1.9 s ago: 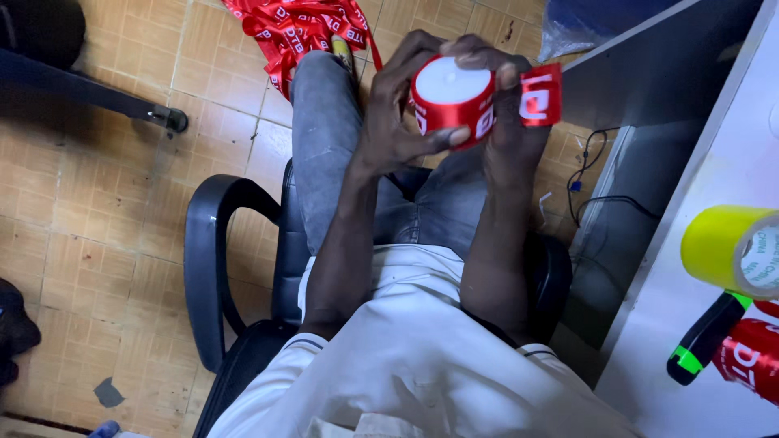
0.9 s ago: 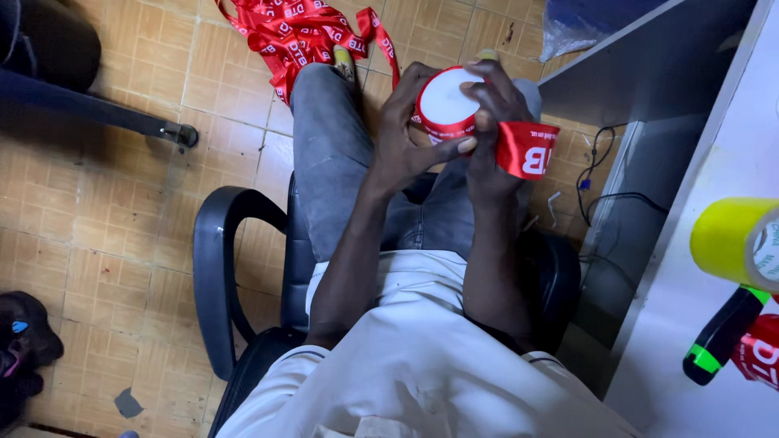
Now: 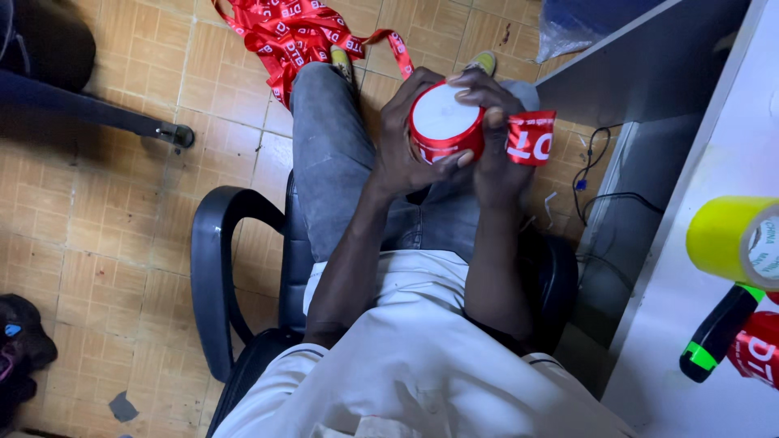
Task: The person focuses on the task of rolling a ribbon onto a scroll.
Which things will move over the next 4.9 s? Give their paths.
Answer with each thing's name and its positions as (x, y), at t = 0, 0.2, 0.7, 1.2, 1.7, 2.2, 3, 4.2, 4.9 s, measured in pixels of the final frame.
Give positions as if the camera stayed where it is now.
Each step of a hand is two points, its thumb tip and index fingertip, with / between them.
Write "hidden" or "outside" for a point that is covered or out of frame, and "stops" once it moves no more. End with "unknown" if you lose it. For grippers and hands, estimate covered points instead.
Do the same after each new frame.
white spool of red printed ribbon: (447, 122) (436, 117) (453, 102) (460, 116) (450, 125) (452, 141) (460, 111) (454, 114) (450, 126)
left hand: (476, 157)/(457, 93) (467, 145)/(446, 90) (474, 134)/(457, 80) (462, 149)/(464, 99) (460, 169)/(463, 99) (460, 175)/(459, 116) (480, 147)/(466, 84) (481, 141)/(461, 91) (469, 150)/(458, 96)
right hand: (500, 115)/(462, 105) (474, 127)/(452, 89) (494, 109)/(469, 89) (505, 105)/(480, 95) (494, 119)/(464, 106) (496, 118)/(455, 113) (507, 106)/(478, 90) (496, 108)/(480, 86) (491, 96)/(466, 98)

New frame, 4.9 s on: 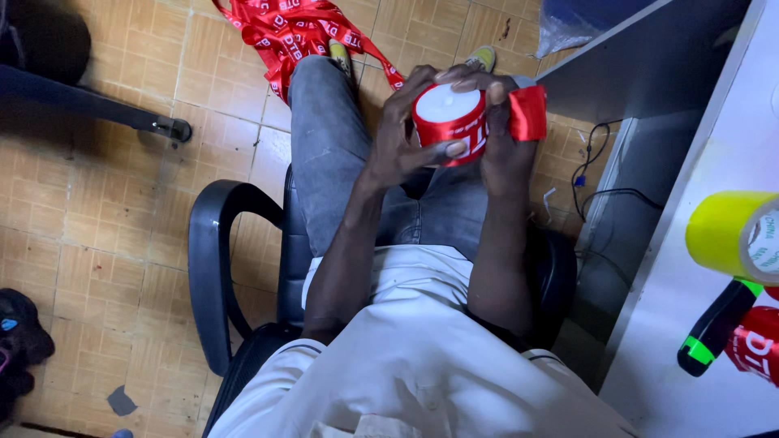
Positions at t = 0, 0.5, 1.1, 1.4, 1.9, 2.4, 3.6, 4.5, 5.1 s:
left hand: (470, 143)/(459, 89) (479, 136)/(460, 85) (463, 152)/(461, 80) (474, 135)/(462, 83) (446, 142)/(468, 79) (447, 156)/(457, 92) (454, 146)/(462, 112) (463, 142)/(458, 95) (470, 135)/(461, 89)
right hand: (492, 89)/(467, 91) (486, 102)/(466, 85) (495, 106)/(455, 88) (494, 96)/(484, 75) (490, 97)/(466, 89) (484, 105)/(462, 94) (494, 101)/(473, 92) (484, 104)/(460, 94) (475, 104)/(464, 84)

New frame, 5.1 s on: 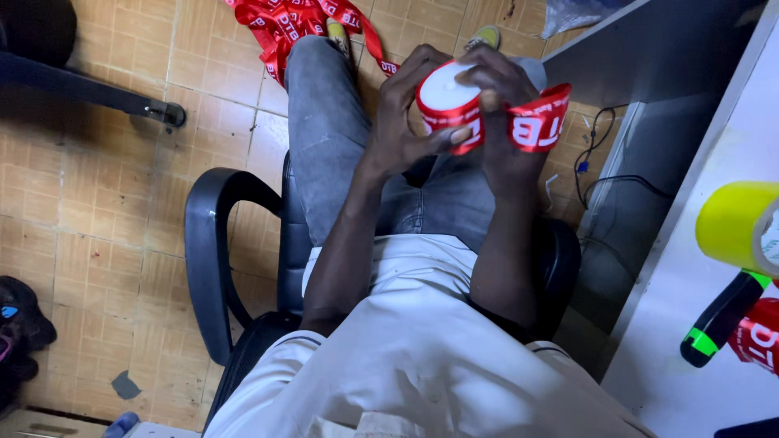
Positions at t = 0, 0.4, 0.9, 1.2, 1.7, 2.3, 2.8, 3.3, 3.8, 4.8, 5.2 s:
white spool of red printed ribbon: (452, 103) (446, 100) (454, 97) (450, 102) (455, 102) (464, 95) (458, 118) (458, 137) (452, 119) (455, 94) (451, 112)
left hand: (475, 123)/(466, 73) (464, 128)/(461, 72) (454, 124)/(468, 76) (468, 131)/(466, 78) (475, 124)/(469, 76) (472, 125)/(474, 76) (445, 154)/(466, 90) (441, 173)/(468, 102) (459, 141)/(457, 96) (480, 126)/(471, 76) (455, 148)/(464, 79)
right hand: (482, 90)/(470, 68) (464, 112)/(462, 56) (495, 89)/(491, 65) (489, 95)/(466, 77) (490, 90)/(478, 71) (504, 88)/(497, 67) (499, 101)/(472, 93) (508, 102)/(465, 102) (497, 96)/(463, 80) (488, 93)/(471, 74) (497, 98)/(460, 84)

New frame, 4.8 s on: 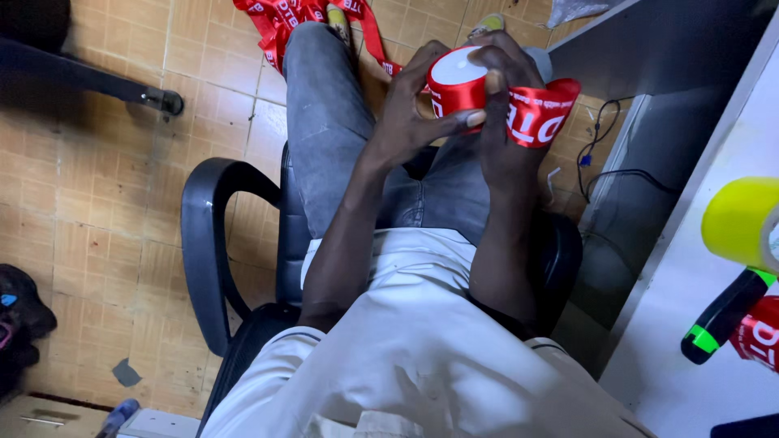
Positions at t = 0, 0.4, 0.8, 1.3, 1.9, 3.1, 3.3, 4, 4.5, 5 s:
white spool of red printed ribbon: (460, 83) (456, 102) (447, 80) (448, 98) (451, 106) (439, 89) (454, 114) (457, 100) (456, 114) (450, 108)
left hand: (486, 117)/(476, 64) (460, 140)/(470, 68) (470, 113)/(458, 51) (461, 131)/(464, 60) (460, 134)/(462, 76) (459, 106)/(454, 72) (441, 143)/(467, 82) (453, 127)/(471, 71) (445, 153)/(475, 85) (458, 142)/(465, 76)
right hand: (495, 83)/(477, 62) (505, 88)/(466, 73) (479, 87)/(471, 48) (492, 96)/(467, 62) (492, 84)/(517, 65) (467, 79)/(446, 65) (497, 82)/(464, 79) (501, 77)/(499, 63) (501, 93)/(472, 88) (495, 89)/(463, 71)

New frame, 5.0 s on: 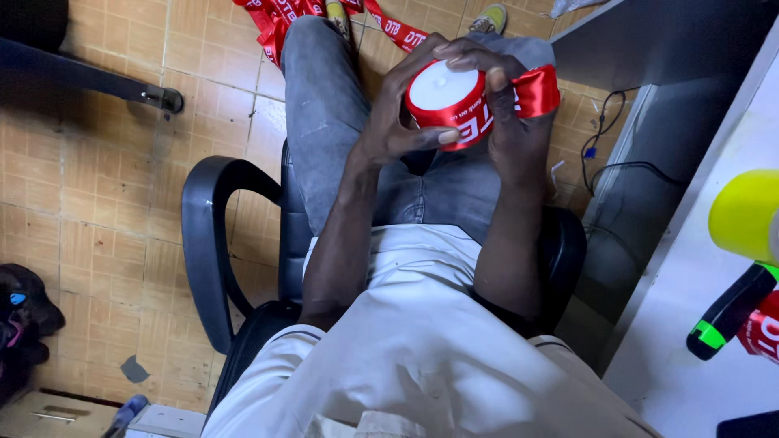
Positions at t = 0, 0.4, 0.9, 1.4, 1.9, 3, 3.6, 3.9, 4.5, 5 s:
white spool of red printed ribbon: (447, 101) (447, 70) (446, 90) (447, 97) (454, 92) (460, 80) (462, 75) (435, 65) (419, 107) (385, 72)
left hand: (456, 135)/(462, 68) (473, 103)/(452, 40) (462, 122)/(461, 48) (455, 125)/(455, 65) (466, 124)/(462, 63) (489, 109)/(468, 43) (489, 107)/(476, 47) (463, 90)/(451, 42) (415, 140)/(437, 75) (376, 96)/(392, 52)
right hand: (493, 80)/(460, 63) (493, 71)/(481, 40) (483, 82)/(460, 60) (489, 87)/(469, 70) (502, 76)/(484, 57) (506, 77)/(523, 53) (503, 75)/(489, 50) (558, 53)/(550, 54) (450, 71)/(452, 59) (651, 77)/(640, 46)

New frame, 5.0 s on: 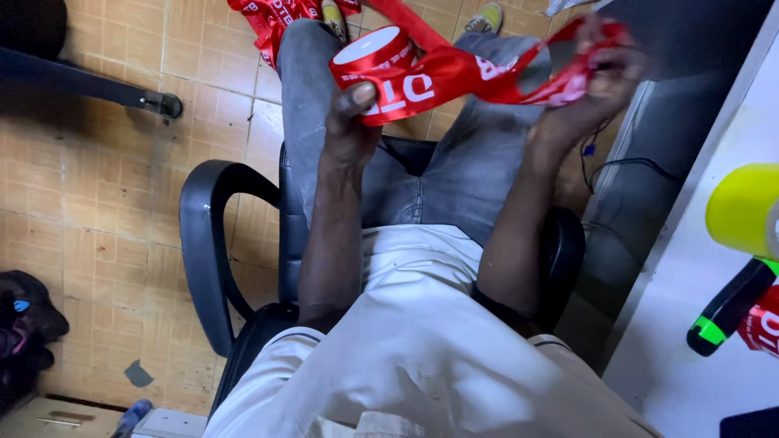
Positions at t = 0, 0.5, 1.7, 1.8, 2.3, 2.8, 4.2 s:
white spool of red printed ribbon: (375, 71) (370, 66) (410, 62) (416, 65) (431, 87) (429, 90) (463, 70)
left hand: (366, 95)/(382, 51) (363, 85)/(372, 37) (439, 92)/(409, 34) (440, 88)/(400, 23) (445, 117)/(442, 45) (436, 128)/(437, 55) (456, 98)/(468, 62)
right hand: (642, 70)/(630, 39) (468, 73)/(454, 56) (447, 101)/(451, 29) (442, 86)/(441, 36) (477, 81)/(458, 54) (478, 84)/(467, 52) (513, 60)/(515, 41)

